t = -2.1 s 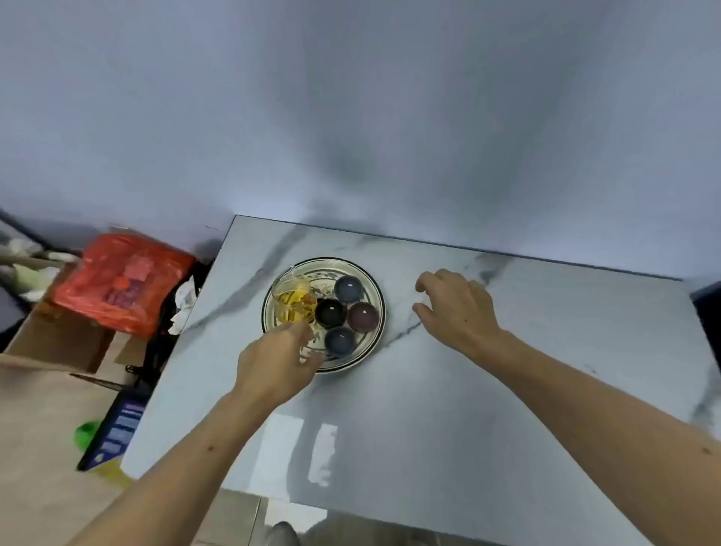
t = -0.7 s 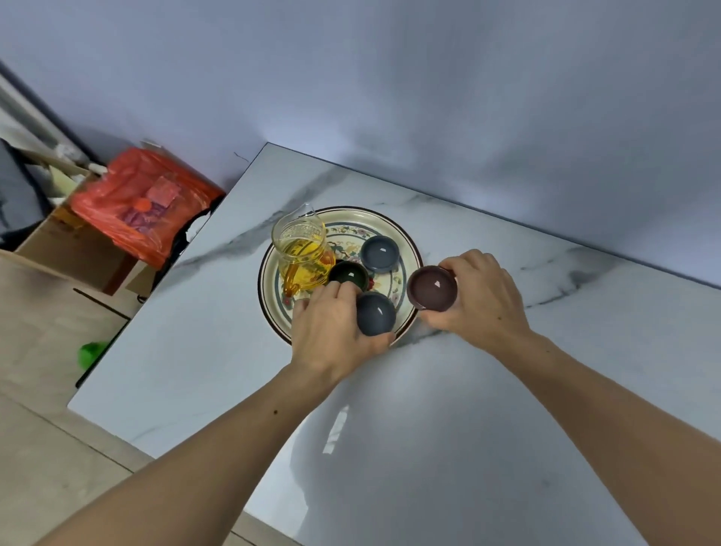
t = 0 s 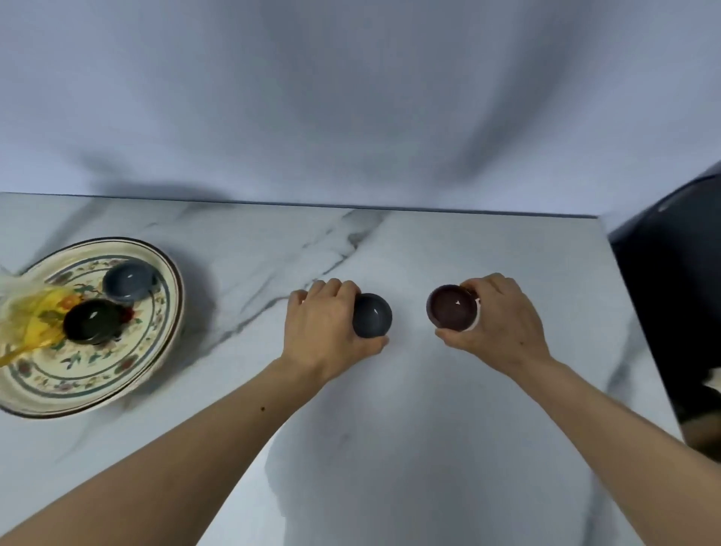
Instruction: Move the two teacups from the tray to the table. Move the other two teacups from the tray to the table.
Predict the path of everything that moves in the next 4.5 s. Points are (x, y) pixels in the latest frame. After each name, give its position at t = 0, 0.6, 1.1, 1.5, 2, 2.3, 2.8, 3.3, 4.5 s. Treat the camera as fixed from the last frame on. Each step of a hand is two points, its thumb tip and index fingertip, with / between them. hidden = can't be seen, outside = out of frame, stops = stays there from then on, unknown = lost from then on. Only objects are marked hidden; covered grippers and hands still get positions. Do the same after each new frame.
gray-blue teacup: (371, 315) (507, 302) stops
reddish-brown teacup: (452, 307) (559, 299) (554, 294) stops
dark green teacup: (94, 322) (94, 322) (94, 322) (94, 322) (94, 322) (94, 322) (94, 322) (92, 319) (327, 343)
blue teacup: (128, 280) (128, 280) (128, 280) (128, 280) (128, 280) (128, 280) (128, 280) (122, 280) (407, 328)
left hand: (386, 337)/(359, 299) (522, 317)/(491, 290) (514, 318)/(487, 289) (494, 314)/(470, 280) (318, 323)/(299, 297) (149, 351)/(139, 322) (123, 339)/(68, 342) (121, 306)/(67, 336) (349, 362)/(310, 330)
right hand: (439, 334)/(460, 297) (548, 320)/(562, 290) (546, 314)/(561, 288) (551, 305)/(559, 272) (413, 300)/(406, 287) (270, 305)/(262, 291) (146, 289)/(139, 255) (130, 304)/(126, 259) (399, 357)/(415, 311)

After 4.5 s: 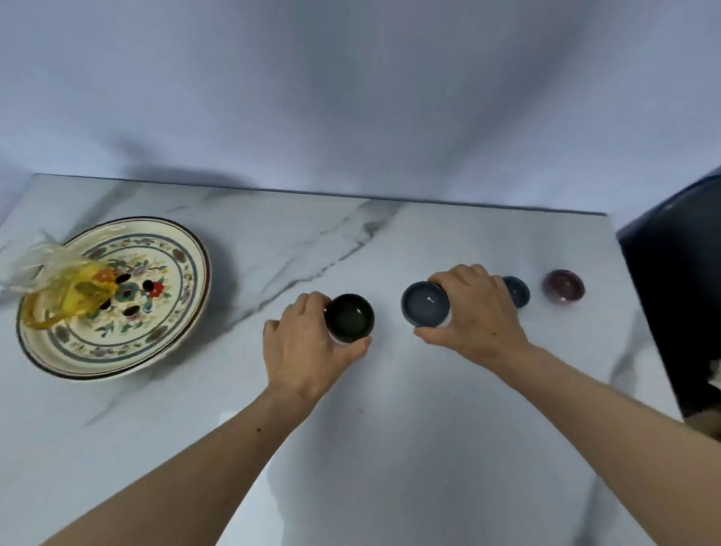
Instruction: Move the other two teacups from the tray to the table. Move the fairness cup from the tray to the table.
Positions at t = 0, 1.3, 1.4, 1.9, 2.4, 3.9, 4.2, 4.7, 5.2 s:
dark green teacup: (349, 317) (524, 351) stops
blue teacup: (426, 304) (569, 343) stops
glass fairness cup with yellow handle: (64, 281) (64, 281) (64, 281) (64, 281) (64, 281) (79, 271) (90, 262) (219, 254) (480, 285)
left hand: (370, 335)/(333, 306) (540, 367)/(505, 340) (543, 373)/(503, 336) (446, 354)/(431, 337) (167, 399)/(161, 373) outside outside (145, 313)/(147, 299) (418, 327)/(409, 304)
right hand: (416, 333)/(432, 291) (565, 366)/(574, 325) (568, 369)/(578, 321) (560, 339)/(542, 324) (310, 340)/(298, 320) (66, 303)/(55, 316) (80, 289)/(69, 308) (231, 275)/(224, 304) (539, 304)/(532, 331)

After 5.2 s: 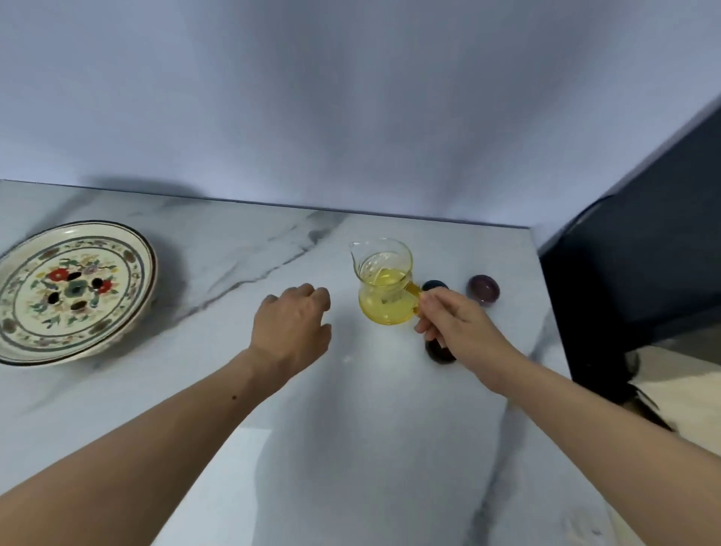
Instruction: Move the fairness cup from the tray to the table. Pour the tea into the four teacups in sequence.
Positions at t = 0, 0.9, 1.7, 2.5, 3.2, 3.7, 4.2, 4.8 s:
glass fairness cup with yellow handle: (385, 281) (536, 292) (537, 280) (529, 272) (536, 265) (533, 268) (528, 284) (509, 272)
left hand: (328, 317)/(325, 298) (463, 298)/(459, 280) (488, 317)/(473, 274) (486, 306)/(473, 274) (486, 306)/(473, 273) (486, 307)/(473, 273) (486, 312)/(473, 270) (440, 313)/(423, 271)
right hand: (421, 295)/(418, 318) (575, 287)/(571, 308) (549, 267)/(560, 279) (529, 266)/(551, 270) (533, 260)/(555, 259) (533, 261)/(558, 269) (547, 273)/(558, 289) (524, 265)/(531, 268)

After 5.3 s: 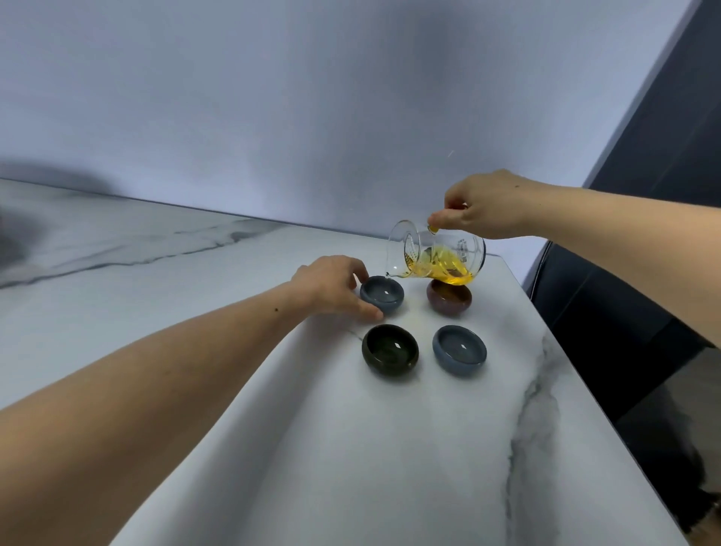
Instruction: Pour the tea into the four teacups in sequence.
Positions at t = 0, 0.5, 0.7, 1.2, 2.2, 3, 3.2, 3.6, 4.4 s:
glass fairness cup with yellow handle: (438, 251) (432, 248) (431, 246) (424, 248) (456, 256) (462, 297) (458, 301) (456, 300) (445, 292)
left hand: (384, 313)/(368, 282) (385, 312)/(369, 283) (385, 313)/(369, 282) (385, 313)/(369, 282) (356, 313)/(347, 276) (412, 385)/(380, 323) (410, 379)/(382, 328) stops
right hand: (422, 215)/(451, 224) (412, 218)/(441, 219) (412, 215)/(440, 216) (406, 218)/(436, 221) (455, 213)/(482, 235) (442, 253)/(476, 260) (436, 258)/(476, 262) (433, 260)/(465, 258) (429, 248)/(458, 243)

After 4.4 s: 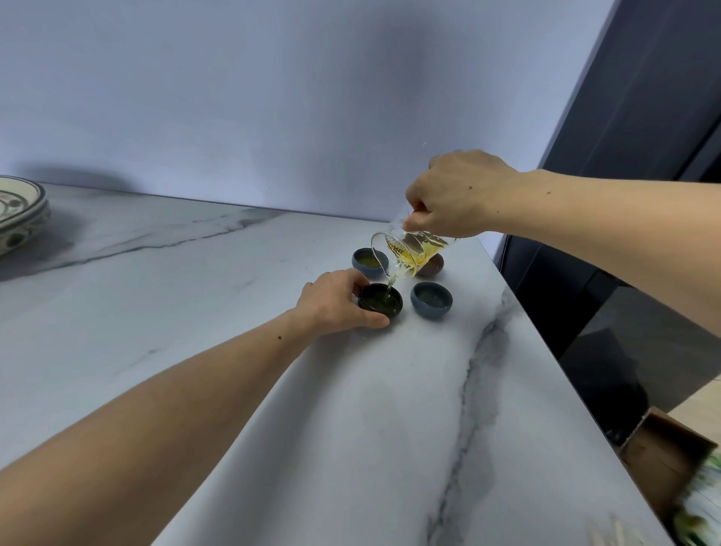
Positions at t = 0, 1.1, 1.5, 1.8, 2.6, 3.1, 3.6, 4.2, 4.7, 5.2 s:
glass fairness cup with yellow handle: (412, 247) (463, 247) (487, 257) (477, 255) (458, 248) (459, 240) (459, 240) (462, 239) (462, 250) (478, 266)
left hand: (390, 318)/(369, 285) (393, 316)/(369, 277) (439, 312)/(418, 271) (441, 319)/(420, 286) (438, 318)/(416, 286) stops
right hand: (398, 213)/(421, 211) (467, 207)/(487, 226) (479, 229)/(505, 235) (470, 227)/(492, 229) (454, 227)/(472, 222) (454, 228)/(478, 221) (456, 233)/(483, 224) (458, 234)/(479, 224) (461, 242)/(487, 233) (475, 243)/(505, 246)

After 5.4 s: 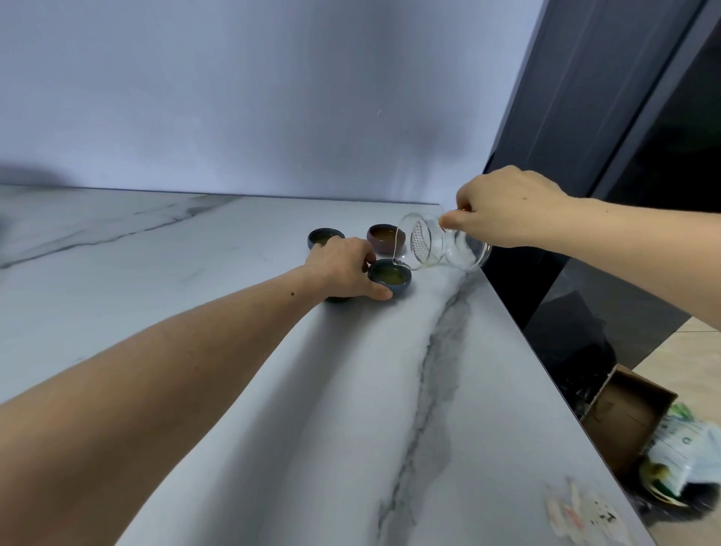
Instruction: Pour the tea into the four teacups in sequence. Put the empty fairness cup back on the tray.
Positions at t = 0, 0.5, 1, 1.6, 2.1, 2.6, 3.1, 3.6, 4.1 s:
glass fairness cup with yellow handle: (444, 241) (448, 222) (381, 154) outside outside outside outside outside outside
left hand: (394, 293)/(372, 263) (374, 268)/(361, 239) (324, 214)/(321, 194) (63, 52)/(77, 53) outside outside outside outside outside
right hand: (441, 215)/(477, 227) (468, 185)/(490, 212) (415, 132)/(422, 167) outside outside outside outside outside outside

